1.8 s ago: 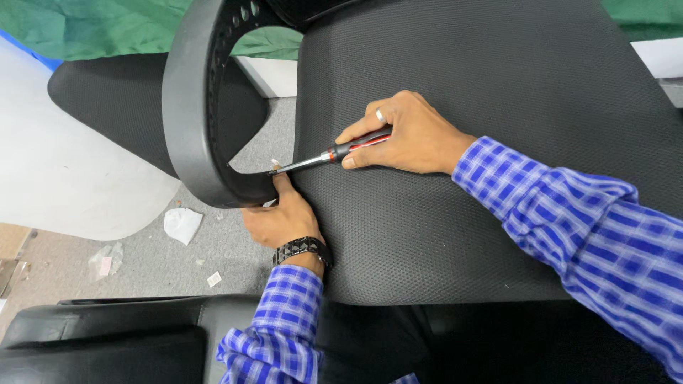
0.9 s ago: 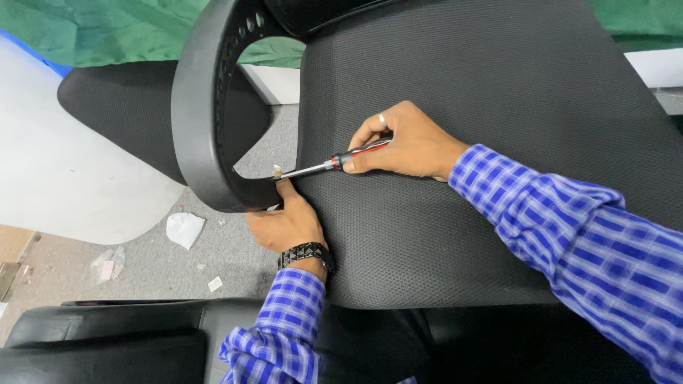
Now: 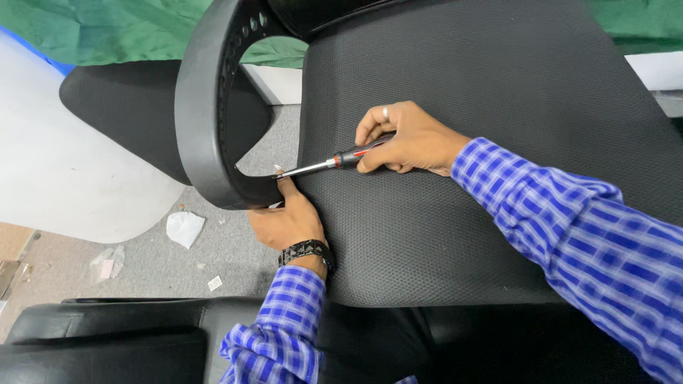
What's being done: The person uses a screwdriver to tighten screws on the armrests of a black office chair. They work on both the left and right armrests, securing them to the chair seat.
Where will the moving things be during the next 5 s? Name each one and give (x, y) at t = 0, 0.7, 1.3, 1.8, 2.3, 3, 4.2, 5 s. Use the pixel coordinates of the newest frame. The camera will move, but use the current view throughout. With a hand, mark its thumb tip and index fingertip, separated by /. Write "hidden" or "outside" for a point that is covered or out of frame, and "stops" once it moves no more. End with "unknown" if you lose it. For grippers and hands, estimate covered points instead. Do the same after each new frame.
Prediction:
red and black screwdriver: (336, 160) (338, 159) (333, 151) (342, 154) (335, 154) (330, 141) (342, 144) (344, 145)
left hand: (279, 171)/(270, 186) (283, 181)/(271, 190) (282, 172)/(270, 179) (288, 173)/(273, 181) (288, 174)/(272, 178) (288, 177)/(271, 182) (284, 166)/(257, 173) (289, 159)/(256, 161)
right hand: (360, 164)/(362, 149) (355, 147)/(360, 153) (344, 162)/(338, 138) (347, 150)/(349, 155) (349, 167)/(348, 143) (339, 145)/(345, 138) (352, 150)/(356, 143) (352, 149)/(354, 144)

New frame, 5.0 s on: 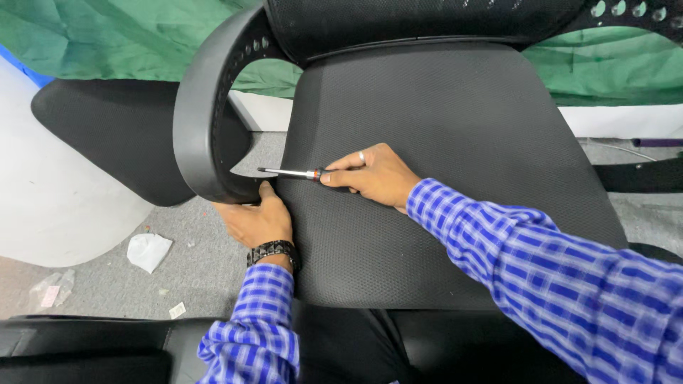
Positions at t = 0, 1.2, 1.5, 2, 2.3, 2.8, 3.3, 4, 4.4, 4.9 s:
red and black screwdriver: (319, 175) (297, 136) (295, 139) (286, 148) (283, 140) (283, 131) (280, 126) stops
left hand: (265, 184)/(233, 183) (228, 147)/(208, 123) (211, 145)/(210, 131) (215, 150)/(203, 139) (212, 146)/(206, 139) stops
right hand: (327, 179)/(329, 175) (305, 137)/(310, 142) (304, 141)/(308, 144) (293, 149)/(297, 154) (287, 155)/(296, 138) (306, 153)/(306, 119) (301, 143)/(309, 117) (303, 148)/(311, 115) (306, 145)/(313, 111) (303, 144)/(308, 107)

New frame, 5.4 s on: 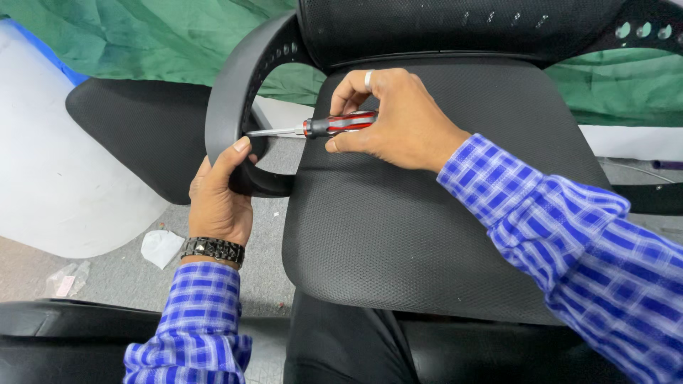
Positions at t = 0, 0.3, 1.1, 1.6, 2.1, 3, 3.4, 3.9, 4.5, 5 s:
right hand: (329, 146)/(339, 116) (326, 143)/(338, 113) (327, 143)/(341, 129) (328, 144)/(342, 126) (327, 141)/(339, 118) (328, 143)/(340, 116) (323, 130)/(341, 128) (325, 133)/(339, 123) (332, 147)/(342, 120) (332, 149)/(340, 117)

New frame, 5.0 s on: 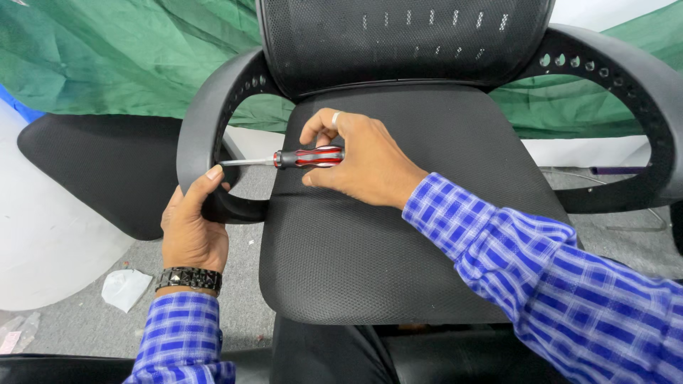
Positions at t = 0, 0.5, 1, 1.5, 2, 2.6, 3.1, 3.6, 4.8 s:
right hand: (303, 179)/(310, 149) (305, 180)/(311, 152) (306, 180)/(309, 157) (306, 178)/(312, 161) (305, 179)/(311, 161) (304, 178)/(316, 152) (302, 174)/(318, 160) (310, 174)/(313, 152) (303, 179)/(314, 164)

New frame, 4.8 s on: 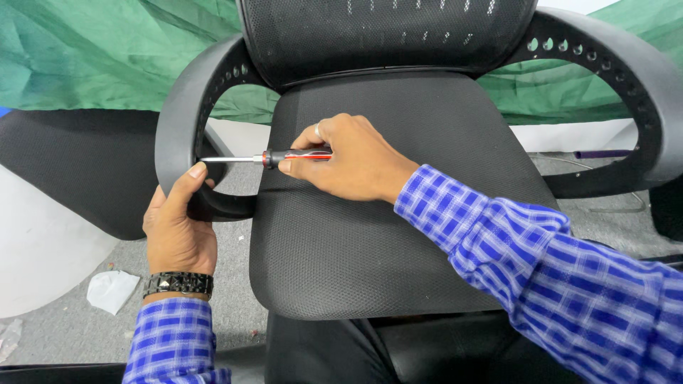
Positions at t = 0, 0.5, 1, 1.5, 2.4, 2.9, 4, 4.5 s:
right hand: (287, 175)/(298, 158) (288, 172)/(299, 144) (286, 170)/(303, 150) (289, 166)/(309, 154) (292, 166)/(303, 151) (291, 157)/(305, 152) (290, 168)/(299, 145) (294, 170)/(298, 136)

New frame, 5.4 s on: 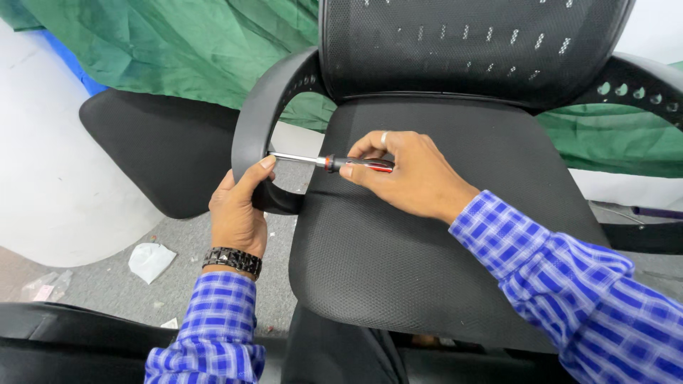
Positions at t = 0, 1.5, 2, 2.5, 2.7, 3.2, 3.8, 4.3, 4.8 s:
red and black screwdriver: (332, 163) (333, 166) (330, 165) (331, 166) (332, 167) (330, 173) stops
right hand: (345, 178)/(355, 160) (350, 185)/(358, 168) (349, 182)/(359, 167) (347, 187)/(360, 163) (346, 185)/(358, 173) (344, 192)/(355, 175) (342, 196)/(352, 180) (341, 197)/(348, 187) (342, 196)/(349, 180)

